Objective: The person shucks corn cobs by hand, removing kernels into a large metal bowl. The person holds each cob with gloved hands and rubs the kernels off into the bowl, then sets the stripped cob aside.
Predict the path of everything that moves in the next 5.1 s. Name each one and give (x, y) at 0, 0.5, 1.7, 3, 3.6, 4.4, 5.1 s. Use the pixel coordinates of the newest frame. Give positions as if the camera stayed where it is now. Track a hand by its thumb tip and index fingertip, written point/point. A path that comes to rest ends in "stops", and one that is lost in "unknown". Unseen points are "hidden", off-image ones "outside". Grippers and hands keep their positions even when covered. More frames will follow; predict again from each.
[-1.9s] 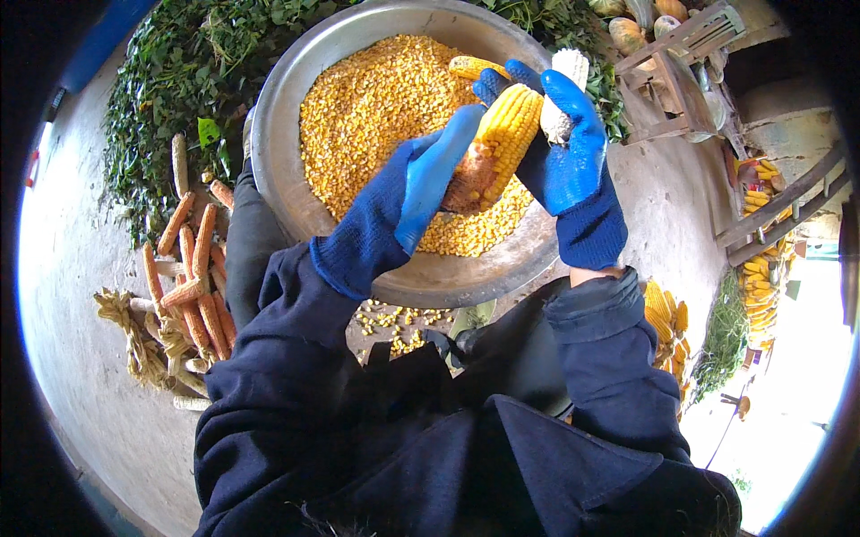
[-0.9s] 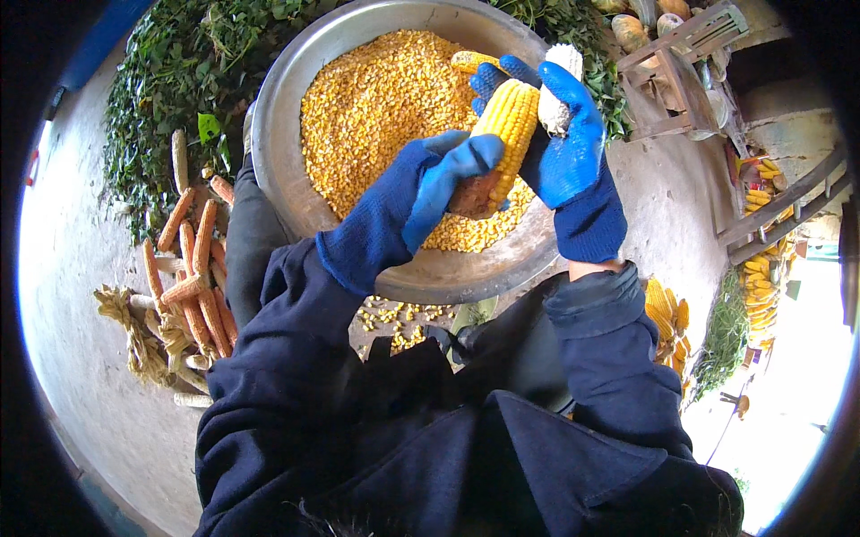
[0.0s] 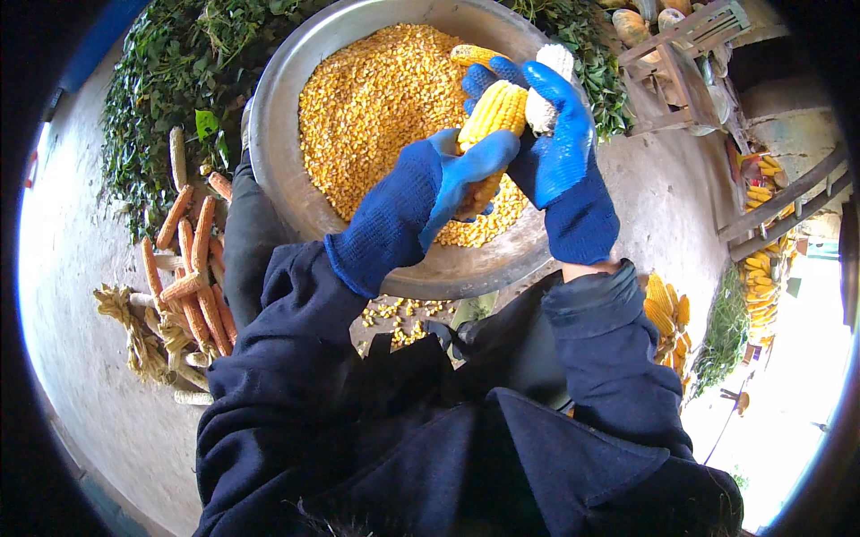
partly shelled yellow corn ear: (488, 145) (489, 151) (485, 150) (472, 124) (468, 136) (477, 142) (452, 107)
bare white corn cob: (548, 89) (549, 92) (540, 88) (552, 85) (522, 102) (551, 94) (549, 97)
left hand: (504, 148)/(500, 156) (488, 121)/(507, 147) (506, 148)/(505, 157) (503, 154)/(487, 144) (505, 175)/(492, 164) (482, 182)/(466, 156) (412, 70)/(423, 78)
right hand: (539, 73)/(498, 64) (547, 72)/(494, 60) (532, 65)/(492, 60) (522, 95)/(513, 56) (498, 124)/(488, 78) (537, 102)/(513, 66) (525, 115)/(515, 76)

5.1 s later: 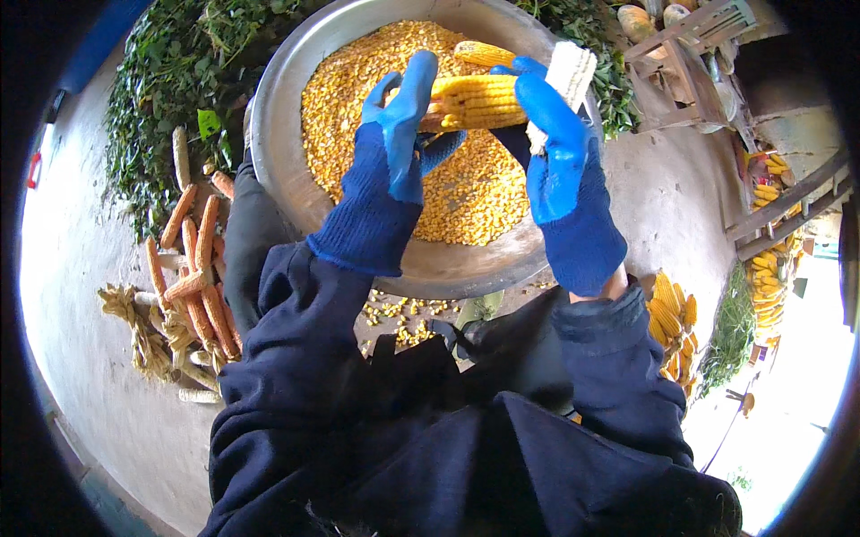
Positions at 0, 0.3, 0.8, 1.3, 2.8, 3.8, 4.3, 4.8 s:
partly shelled yellow corn ear: (461, 103) (445, 111) (461, 107) (452, 109) (487, 121) (496, 135) (501, 145) (542, 153)
bare white corn cob: (560, 94) (537, 100) (553, 109) (541, 110) (571, 102) (571, 101) (581, 92) (631, 100)
left hand: (420, 66)/(432, 74) (413, 60)/(400, 62) (431, 74)/(401, 64) (440, 68)/(391, 70) (488, 143)/(442, 101) (480, 150)/(468, 131) (497, 156)/(476, 145) (567, 109)/(544, 136)
right hand: (536, 112)/(525, 72) (521, 109)/(502, 90) (544, 125)/(515, 92) (527, 122)/(504, 92) (562, 115)/(533, 86) (538, 102)/(517, 87) (543, 102)/(532, 78) (577, 126)/(602, 82)

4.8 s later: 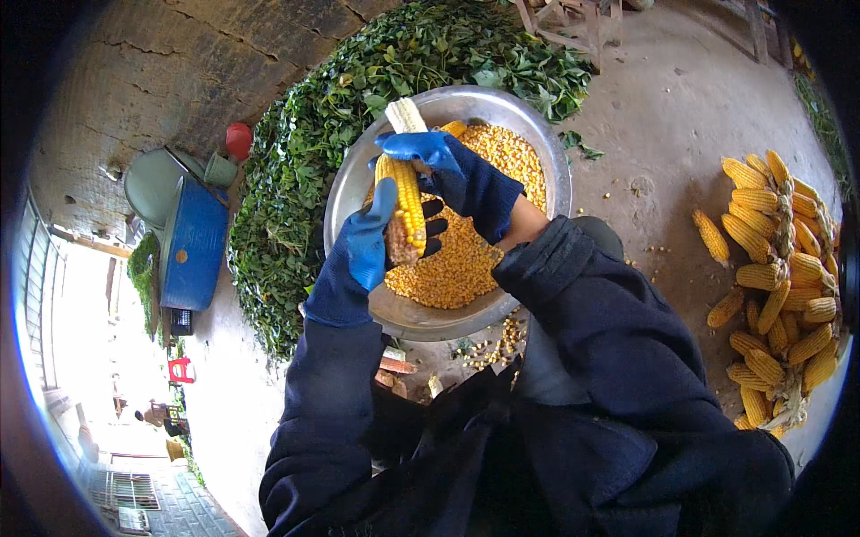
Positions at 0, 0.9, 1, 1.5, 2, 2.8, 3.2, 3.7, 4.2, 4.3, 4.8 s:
partly shelled yellow corn ear: (400, 208) (437, 188) (441, 186) (432, 186) (431, 183) (424, 181) (410, 185) (413, 175) (419, 175) (424, 181) (404, 197)
bare white corn cob: (411, 130) (442, 129) (446, 130) (439, 132) (435, 130) (436, 121) (413, 135) (413, 141) (420, 116) (414, 124) (401, 141)
left hand: (378, 184)/(418, 190) (424, 178)/(458, 181) (435, 174)/(462, 184) (407, 172)/(448, 178) (422, 178)/(449, 182) (414, 196)/(439, 176) (413, 196)/(440, 187) (438, 181)/(446, 179) (432, 192)/(445, 185) (434, 198)/(448, 192) (416, 200)/(441, 196)
right hand: (401, 179)/(379, 153) (432, 145)/(427, 137) (438, 149)/(431, 138) (429, 143)/(422, 136) (425, 132)/(415, 132) (419, 127)/(408, 125) (405, 132)/(398, 131) (396, 154)/(400, 138) (410, 114)/(397, 121) (404, 118)/(391, 128) (390, 141)/(385, 152)

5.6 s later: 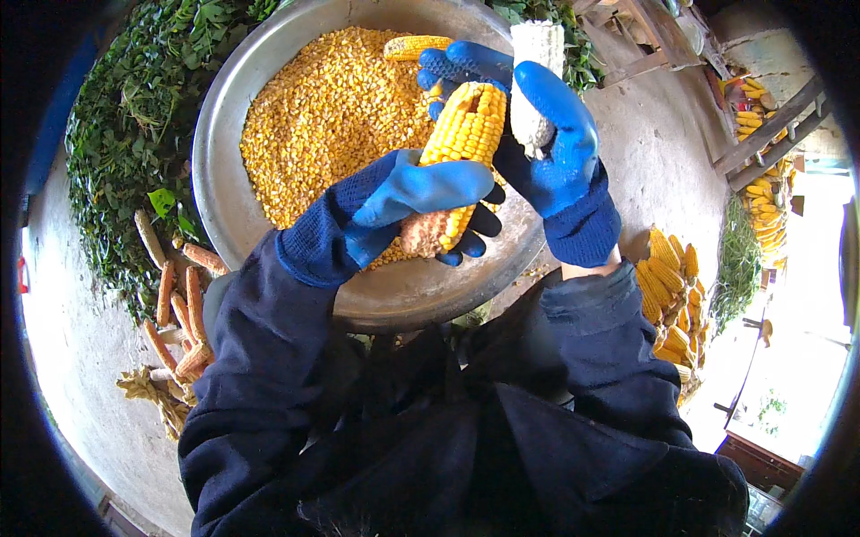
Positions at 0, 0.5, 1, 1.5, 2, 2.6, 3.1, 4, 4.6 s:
bare white corn cob: (536, 87) (523, 89) (499, 97) (508, 102) (519, 86) (514, 86) (508, 83) (508, 100) (509, 104)
left hand: (473, 171)/(495, 187) (488, 194)/(486, 192) (490, 184)/(494, 190) (452, 179)/(486, 189) (487, 174)/(488, 181) (497, 188)/(483, 197) (502, 186)/(490, 187) (495, 192)/(500, 201) (492, 184)/(493, 190)
right hand: (519, 76)/(467, 62) (522, 69)/(462, 62) (500, 93)/(455, 89) (486, 114)/(455, 81) (504, 81)/(469, 62) (500, 77)/(463, 59) (484, 84)/(453, 65) (480, 112)/(455, 78) (488, 112)/(455, 75)

